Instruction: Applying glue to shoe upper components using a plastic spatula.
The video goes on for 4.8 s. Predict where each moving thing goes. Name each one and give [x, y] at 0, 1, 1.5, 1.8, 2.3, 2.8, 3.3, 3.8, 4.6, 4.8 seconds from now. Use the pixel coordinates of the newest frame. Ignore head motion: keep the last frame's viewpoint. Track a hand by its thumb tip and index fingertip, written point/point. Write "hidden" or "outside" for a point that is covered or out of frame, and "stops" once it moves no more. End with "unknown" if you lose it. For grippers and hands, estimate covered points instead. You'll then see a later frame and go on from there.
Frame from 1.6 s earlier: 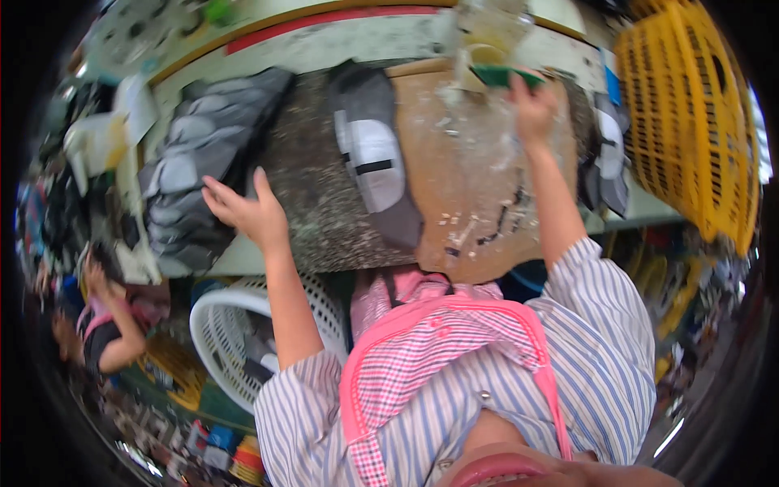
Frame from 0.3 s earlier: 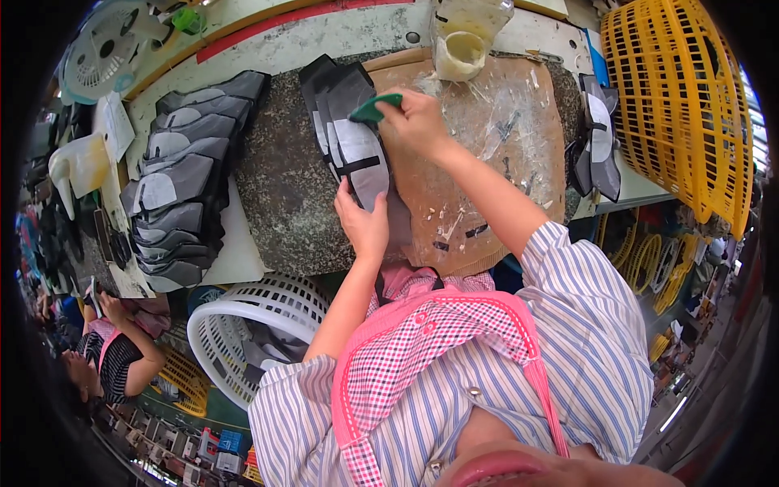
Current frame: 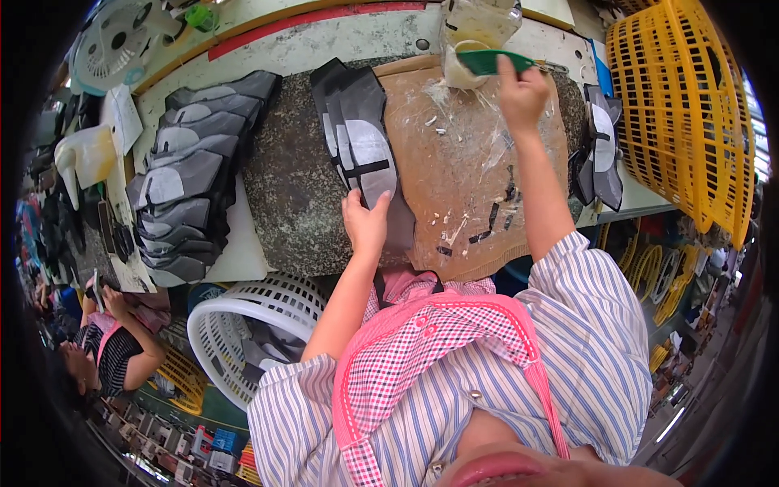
green plastic glue spatula: [491, 62] [417, 197] [384, 91] [381, 126] [406, 205] [415, 181] [363, 136] [423, 218] [497, 54] [502, 51]
gray shoe upper with white patch: [368, 159] [298, 66] [356, 152] [355, 157] [355, 157] [355, 157] [360, 153] [305, 145] [161, 209] [161, 209]
left hand: [383, 194]/[359, 189] [296, 102]/[290, 86] [349, 178]/[348, 166] [351, 181]/[349, 170] [351, 177]/[347, 168] [353, 185]/[350, 174] [361, 187]/[359, 175] [304, 182]/[298, 170] [366, 186]/[337, 169] [372, 176]/[339, 166]
right hand: [489, 60]/[491, 64] [413, 173]/[403, 177] [391, 112]/[391, 110] [397, 148]/[393, 141] [418, 194]/[414, 189] [421, 183]/[422, 179] [376, 141]/[383, 132] [425, 224]/[434, 212] [509, 51]/[509, 46] [511, 51]/[512, 44]

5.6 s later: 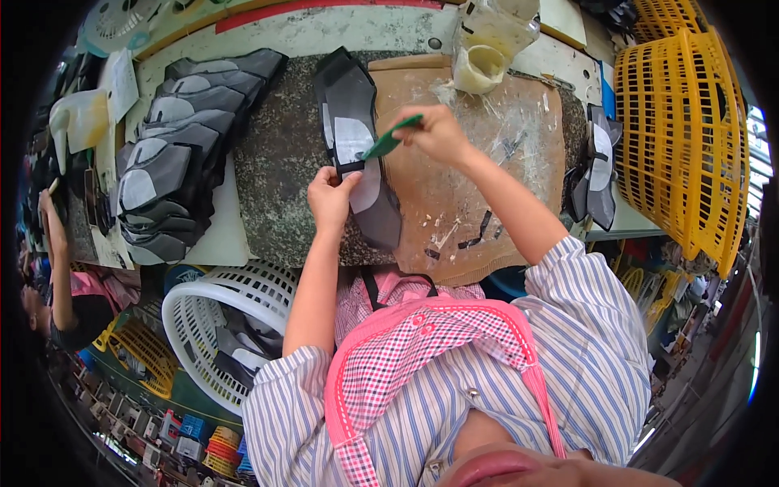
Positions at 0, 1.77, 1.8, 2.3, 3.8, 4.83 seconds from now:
green plastic glue spatula: [388, 140] [416, 191] [421, 195] [415, 173] [437, 222] [527, 48]
gray shoe upper with white patch: [358, 162] [369, 155] [369, 156] [370, 154] [310, 133] hidden
left hand: [358, 175]/[347, 176] [361, 170]/[362, 167] [363, 171]/[364, 169] [364, 168]/[361, 166] [289, 157]/[288, 139] [264, 346]/[255, 343]
right hand: [400, 120]/[396, 119] [421, 170]/[420, 167] [425, 178]/[424, 175] [426, 188]/[428, 184] [425, 226]/[406, 189] [540, 40]/[545, 41]

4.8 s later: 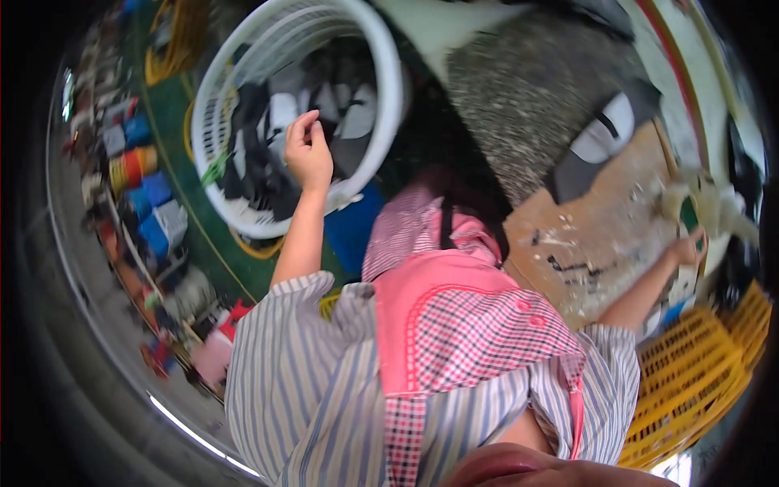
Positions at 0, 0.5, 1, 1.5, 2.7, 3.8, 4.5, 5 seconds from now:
bundle of gray shoe uppers: hidden [284, 126] [290, 144] [281, 136] outside [604, 123] [637, 63] [601, 108]
black-backed gray shoe upper: hidden hidden hidden hidden [624, 274] [612, 208] [638, 218] [632, 219]
left hand: [320, 125]/[316, 114] [305, 143]/[279, 116] [278, 154]/[250, 145] [293, 153]/[243, 153] [551, 68]/outside [569, 162]/[598, 105] [603, 80]/[632, 33] [587, 138]/[609, 102]
right hand: [701, 227]/[700, 231] [492, 89]/[489, 64] [311, 148]/[339, 143] [295, 147]/[314, 131] [649, 307]/[622, 235] [640, 221]/[620, 185] [665, 229]/[654, 199] [658, 228]/[648, 202]

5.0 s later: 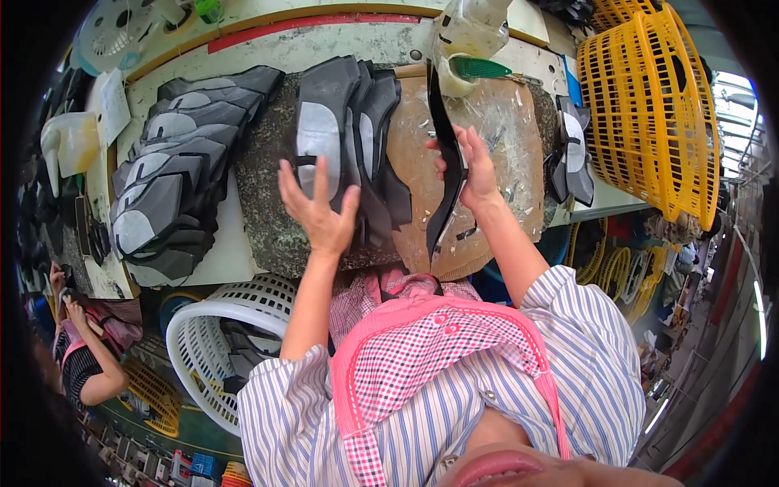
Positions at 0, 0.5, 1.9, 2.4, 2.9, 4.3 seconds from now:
black-backed gray shoe upper: [448, 158] [360, 127] hidden hidden hidden hidden
bundle of gray shoe uppers: hidden hidden [273, 326] [253, 387] [233, 318] [344, 149]
left hand: [352, 189]/[323, 158] [307, 157]/[302, 135] [300, 354]/[282, 364] [263, 383]/[250, 386] [300, 348]/[254, 309] [399, 146]/[386, 107]
right hand: [466, 133]/[440, 127] [366, 115]/[386, 81] [293, 302]/[285, 271] [264, 376]/[230, 364] [287, 359]/[259, 295] [404, 198]/[414, 158]

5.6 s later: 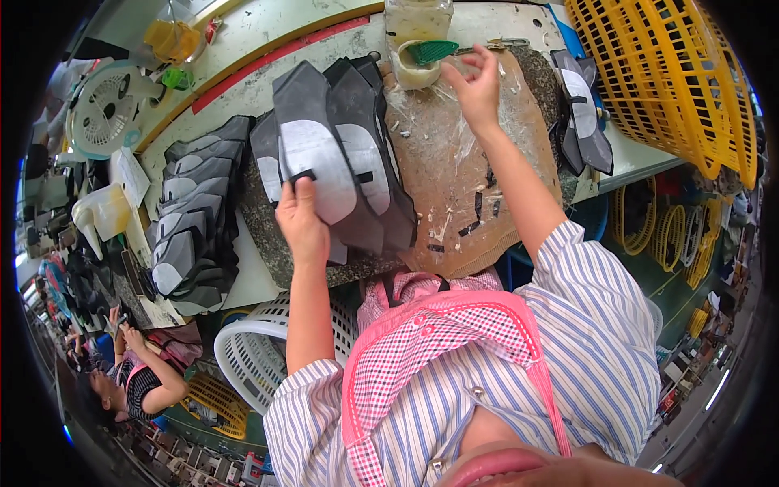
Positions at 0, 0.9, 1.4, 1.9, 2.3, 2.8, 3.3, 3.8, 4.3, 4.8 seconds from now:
green plastic glue spatula: [433, 51] [384, 101] [385, 85] [422, 60] [431, 98] [384, 159] [399, 183] [358, 149] [355, 128] [409, 205]
gray shoe upper with white patch: [319, 170] [353, 171] [351, 172] [349, 177] [340, 180] [352, 172] [350, 172] [359, 167] [353, 170] [346, 173]
left hand: [313, 181]/[319, 168] [340, 178]/[339, 170] [339, 176]/[338, 167] [336, 181]/[339, 171] [328, 179]/[331, 175] [340, 176]/[342, 173] [338, 172]/[341, 167] [364, 198]/[352, 174] [361, 195]/[351, 173] [348, 198]/[343, 178]
right hand: [436, 68]/[452, 58] [399, 91]/[399, 93] [390, 86]/[390, 83] [432, 45]/[437, 45] [446, 84]/[447, 87] [404, 177]/[399, 172] [408, 192]/[401, 188] [368, 147]/[370, 141] [349, 119]/[360, 106] [407, 198]/[410, 185]

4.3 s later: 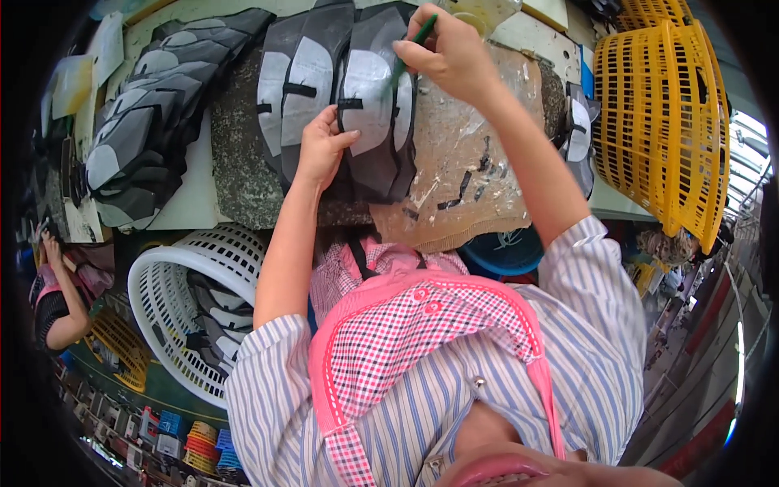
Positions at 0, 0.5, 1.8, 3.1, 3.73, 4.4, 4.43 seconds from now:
green plastic glue spatula: [408, 55] [414, 156] [503, 58] [474, 53] [517, 33] [441, 37] [428, 44]
gray shoe upper with white patch: [366, 101] [358, 102] [106, 168] stops
gray shoe upper with white patch: hidden [400, 101] [385, 108] [377, 109] [366, 96] [373, 74] [369, 74]
left hand: [363, 130]/[360, 105] [349, 128]/[351, 106] [375, 138]/[351, 108] [370, 141]/[357, 130] [340, 117]/[339, 98] [354, 95]/[355, 87] [354, 95]/[355, 87]
right hand: [406, 45]/[423, 39] [414, 149]/[423, 137] [522, 50]/[515, 44] [481, 51]/[478, 47] [529, 28]/[523, 24] [439, 67]/[436, 62] [437, 66]/[435, 61]

